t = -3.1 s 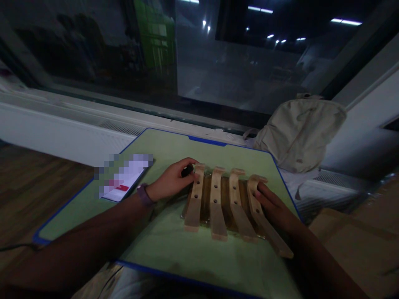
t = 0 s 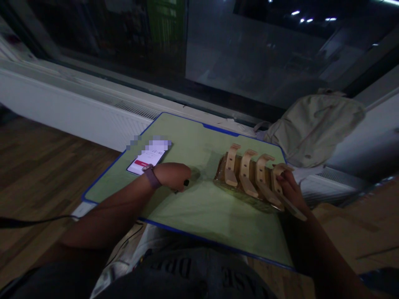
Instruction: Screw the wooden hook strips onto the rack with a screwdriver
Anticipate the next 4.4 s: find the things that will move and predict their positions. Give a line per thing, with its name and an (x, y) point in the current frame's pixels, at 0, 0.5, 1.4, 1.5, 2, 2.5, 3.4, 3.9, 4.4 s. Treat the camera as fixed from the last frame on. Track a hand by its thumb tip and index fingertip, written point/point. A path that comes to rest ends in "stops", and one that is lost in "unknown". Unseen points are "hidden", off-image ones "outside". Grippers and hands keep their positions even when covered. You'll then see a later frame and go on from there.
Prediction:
black-handled screwdriver: (186, 182) (190, 159) (188, 160) (189, 162) (191, 163) (193, 160) (199, 175) stops
wooden rack with hooks: (252, 183) (253, 182) (234, 188) stops
wooden hook strip: (230, 166) (228, 167) (215, 178) (215, 178) (215, 178) (215, 178) (212, 189) stops
small metal screw: hidden (199, 168) (198, 150) (200, 150) (204, 154) (212, 160) (219, 179) (214, 177) hidden
left hand: (182, 188)/(179, 186) (204, 166)/(199, 165) (196, 148)/(192, 151) (198, 149)/(193, 152) (204, 153)/(197, 158) (211, 160)/(206, 166) (211, 179)/(210, 181) stops
right hand: (277, 176)/(272, 170) (275, 175)/(269, 173) (287, 153)/(289, 134) (264, 154)/(266, 130) (210, 160)/(207, 165) (218, 160)/(216, 163) (231, 180)/(223, 186) (222, 179)/(220, 189) (217, 182)/(212, 187)

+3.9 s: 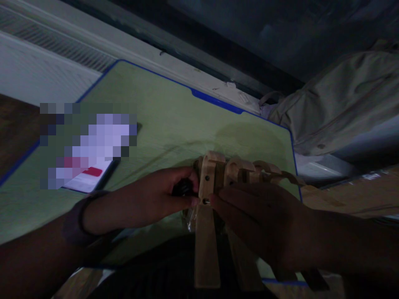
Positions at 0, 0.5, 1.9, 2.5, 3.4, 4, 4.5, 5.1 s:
black-handled screwdriver: (183, 189) (184, 187) (185, 187) (186, 181) (184, 175) (182, 170) (178, 182) (177, 172)
wooden hook strip: (206, 211) (207, 211) (213, 209) (213, 207) (208, 208) (192, 200) (190, 198) (187, 191)
small metal screw: (208, 201) hidden hidden (209, 197) (220, 234) hidden hidden hidden
left hand: (201, 200)/(200, 197) (199, 198)/(198, 196) (196, 204)/(202, 194) (200, 193)/(202, 180) (208, 184)/(205, 157) (205, 177)/(210, 162) (201, 199)/(184, 198) (194, 187)/(188, 178)
right hand: (224, 216)/(217, 219) (213, 213)/(204, 210) (216, 210)/(211, 210) (220, 201)/(214, 206) (229, 230)/(221, 231) (222, 276)/(203, 279) (224, 226)/(211, 224) (222, 201)/(217, 201)

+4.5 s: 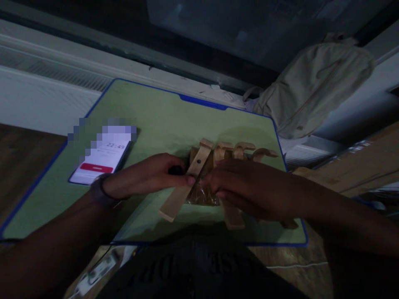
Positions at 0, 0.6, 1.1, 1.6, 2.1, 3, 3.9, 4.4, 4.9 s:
black-handled screwdriver: (177, 170) (175, 161) (176, 164) (181, 168) stops
wooden hook strip: (188, 179) (185, 174) (190, 178) (199, 182) stops
small metal screw: hidden hidden (215, 180) (203, 176) (199, 178) hidden hidden (199, 178) (197, 179)
left hand: (197, 179)/(185, 184) (190, 171)/(186, 166) (190, 175)/(190, 177) (198, 178)/(193, 185) (196, 179)/(195, 181) (192, 182)/(192, 181) (195, 183)/(195, 182) stops
right hand: (216, 192)/(207, 195) (214, 177)/(211, 179) (215, 179)/(211, 181) (206, 175)/(202, 178) (202, 179)/(201, 180) (202, 186)/(198, 182) (194, 181)/(196, 178) (197, 177)/(206, 179) (197, 175)/(203, 182)

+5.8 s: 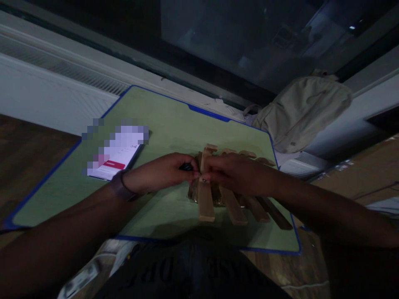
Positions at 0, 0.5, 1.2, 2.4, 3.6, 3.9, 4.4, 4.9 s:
black-handled screwdriver: (186, 167) (154, 155) (274, 189) (211, 166) (217, 168) (218, 172) (217, 173) (217, 166)
left hand: (200, 176)/(200, 178) (184, 126)/(180, 129) (323, 190)/(322, 113) (209, 156)/(209, 143) (214, 166)/(224, 146) (220, 177)/(225, 161) (219, 177)/(226, 155) (215, 170)/(220, 150)
right hand: (204, 176)/(209, 180) (365, 203)/(342, 202) (285, 158)/(283, 160) (277, 166)/(276, 164) (279, 170)/(278, 166) (278, 172)/(278, 166) (268, 172)/(267, 166) (261, 174)/(257, 167)

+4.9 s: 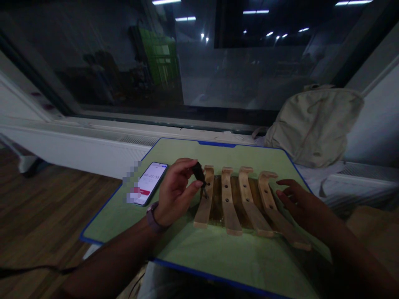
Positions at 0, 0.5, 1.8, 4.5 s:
right hand: (276, 191)/(273, 186) (274, 198)/(268, 197) (274, 205)/(266, 202) unknown

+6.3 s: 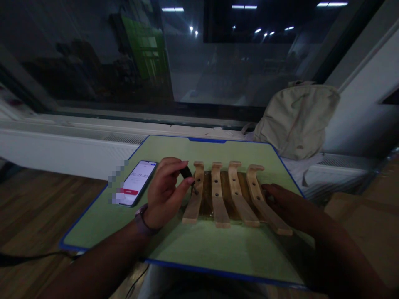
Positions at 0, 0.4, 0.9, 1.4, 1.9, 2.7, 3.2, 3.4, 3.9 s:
left hand: (192, 181)/(187, 164) (192, 181)/(187, 164) (190, 179)/(184, 160) (188, 176)/(179, 158) (189, 179)/(179, 160) (188, 177)/(185, 157) (192, 178)/(190, 162) (189, 175)/(187, 155) (186, 174)/(184, 152)

